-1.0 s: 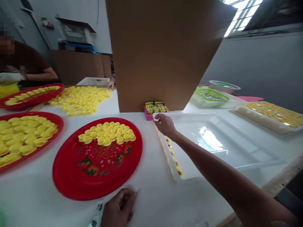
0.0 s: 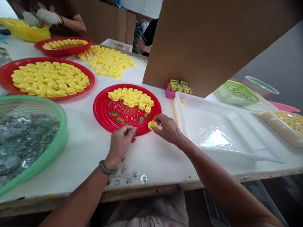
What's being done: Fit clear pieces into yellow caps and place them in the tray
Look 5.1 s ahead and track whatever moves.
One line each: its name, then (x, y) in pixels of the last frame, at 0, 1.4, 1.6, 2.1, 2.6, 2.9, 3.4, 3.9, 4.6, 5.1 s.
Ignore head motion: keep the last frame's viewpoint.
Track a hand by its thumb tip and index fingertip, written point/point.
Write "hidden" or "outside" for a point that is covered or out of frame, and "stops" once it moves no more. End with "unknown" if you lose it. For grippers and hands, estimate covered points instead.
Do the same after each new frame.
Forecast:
yellow cap: (152, 125) (147, 142) (148, 144) (149, 145) (146, 142) (144, 144) (147, 145) (151, 143) stops
clear round printed piece: (144, 178) (144, 178) (144, 178) (144, 178) (144, 178) (144, 178) (149, 176) (154, 156) (156, 151) (155, 152)
left hand: (137, 128)/(136, 130) (146, 145)/(150, 140) (145, 145)/(149, 141) (149, 147)/(152, 143) (146, 146)/(149, 142) (146, 146)/(145, 144) (147, 147)/(148, 139) (152, 158)/(159, 152) (161, 150)/(163, 153) (160, 151)/(156, 153)
right hand: (154, 126)/(154, 121) (152, 107)/(148, 108) (146, 109)/(143, 109) (144, 115)/(140, 116) (148, 111)/(145, 110) (145, 176)/(141, 176) (152, 174)/(152, 175) (159, 153)/(160, 158) (160, 155)/(158, 146) (158, 153)/(157, 146)

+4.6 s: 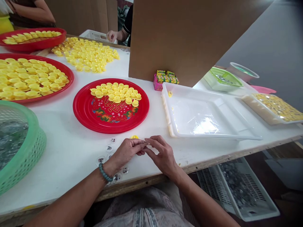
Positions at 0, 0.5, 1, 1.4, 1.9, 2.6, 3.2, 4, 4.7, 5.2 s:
yellow cap: (135, 137) (135, 137) (135, 137) (135, 137) (135, 138) (135, 138) (138, 141) (172, 97) stops
clear round printed piece: (144, 145) (144, 146) (142, 146) (138, 153) (142, 136) (138, 138) (138, 142) hidden hidden hidden
left hand: (148, 144)/(151, 146) (146, 144)/(143, 146) (145, 149)/(144, 143) (140, 154)/(139, 140) (130, 141)/(133, 132) (137, 140)/(137, 138) (139, 139)/(136, 136) unknown
right hand: (148, 148)/(145, 140) (146, 147)/(144, 140) (144, 154)/(140, 143) (142, 163)/(134, 156) (141, 141)/(141, 135) (137, 142)/(136, 141) (137, 145)/(134, 138) (172, 100)/(174, 96) (130, 174)/(128, 177) (140, 165)/(135, 163)

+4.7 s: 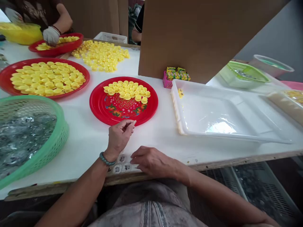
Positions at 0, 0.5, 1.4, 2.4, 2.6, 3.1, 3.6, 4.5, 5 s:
yellow cap: (144, 100) (144, 100) (156, 121) (152, 132) (151, 135) stops
clear round printed piece: hidden (146, 154) (170, 143) (156, 140) (155, 139) (154, 137) (153, 146) (154, 150) (153, 145)
left hand: (136, 124)/(135, 123) (137, 103)/(139, 98) (158, 120)/(156, 119) (156, 138)/(154, 138) (155, 138)/(153, 138) (154, 136)/(153, 137) (155, 150)/(156, 136) (156, 152)/(155, 135) (153, 144)/(151, 132)
right hand: (139, 165)/(137, 168) (148, 158)/(144, 156) (171, 149)/(174, 138) (158, 142)/(156, 141) (157, 141)/(157, 142) (156, 140)/(156, 141) (158, 152)/(150, 144) (153, 157)/(150, 149) (151, 150)/(150, 144)

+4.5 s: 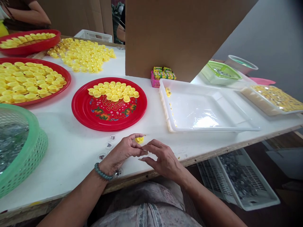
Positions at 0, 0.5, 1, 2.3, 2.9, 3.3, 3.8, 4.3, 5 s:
clear round printed piece: (144, 151) (143, 146) (143, 143) (142, 142) (147, 138) (142, 137) stops
left hand: (146, 153)/(145, 136) (143, 145)/(141, 133) (143, 141)/(139, 130) (142, 141)/(139, 130) (134, 135)/(134, 128) (136, 137)/(140, 134) (137, 137)/(140, 134) (140, 136)/(139, 136) (140, 136)/(140, 137)
right hand: (144, 158)/(140, 151) (142, 151)/(140, 145) (144, 147)/(141, 139) (145, 146)/(141, 137) (146, 143)/(145, 135) (143, 141)/(139, 137) (143, 139)/(139, 138) (144, 139)/(138, 134) (142, 141)/(140, 134)

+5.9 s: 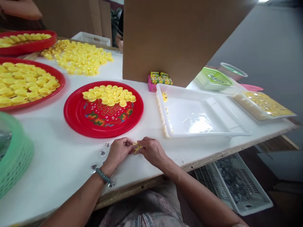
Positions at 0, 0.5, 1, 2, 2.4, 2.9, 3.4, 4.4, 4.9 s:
yellow cap: (137, 148) (171, 108) (166, 104) stops
clear round printed piece: (138, 148) (171, 108) hidden hidden hidden hidden hidden hidden hidden
yellow cap: (123, 103) (123, 103) (123, 103) (123, 103) (123, 103) (126, 107) (136, 140) (133, 144) (133, 144)
clear round printed piece: hidden hidden hidden hidden hidden hidden (152, 151) (140, 148) (136, 152)
left hand: (138, 145)/(135, 145) (139, 140)/(135, 141) (138, 141)/(135, 142) (97, 126)/(97, 125) (119, 104)/(119, 102) (125, 109)/(124, 105) (137, 141)/(136, 139) (141, 148)/(140, 147) (136, 150)/(137, 152)
right hand: (138, 150)/(136, 148) (169, 112)/(171, 111) (170, 104)/(171, 99) (116, 169)/(113, 171) (123, 168)/(123, 166) (143, 156)/(136, 154) (153, 152)/(151, 148) (143, 148)/(144, 147) (137, 157)/(134, 149)

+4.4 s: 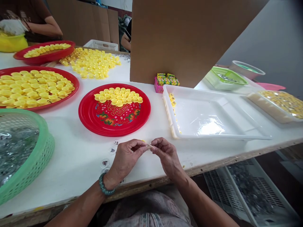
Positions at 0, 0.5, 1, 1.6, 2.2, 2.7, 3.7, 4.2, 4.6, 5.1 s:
yellow cap: (143, 142) (143, 142) (140, 144) (142, 145) (142, 143) (163, 125) (176, 108) stops
clear round printed piece: (148, 146) (144, 150) (145, 142) (144, 145) (143, 143) (164, 125) hidden hidden hidden hidden
left hand: (149, 146)/(148, 146) (144, 148)/(145, 150) (138, 143)/(139, 142) (141, 142)/(142, 140) (148, 141)/(143, 141) (147, 140)/(143, 139) (127, 135)/(126, 136) (103, 123)/(104, 123) (120, 102)/(121, 99) (122, 106)/(123, 102)
right hand: (151, 147)/(152, 145) (145, 155)/(142, 147) (145, 145)/(142, 142) (145, 146)/(144, 146) (144, 147)/(145, 144) (165, 128)/(164, 124) (152, 139)/(146, 137) (125, 151)/(117, 150) (130, 155)/(131, 157) (143, 157)/(136, 148)

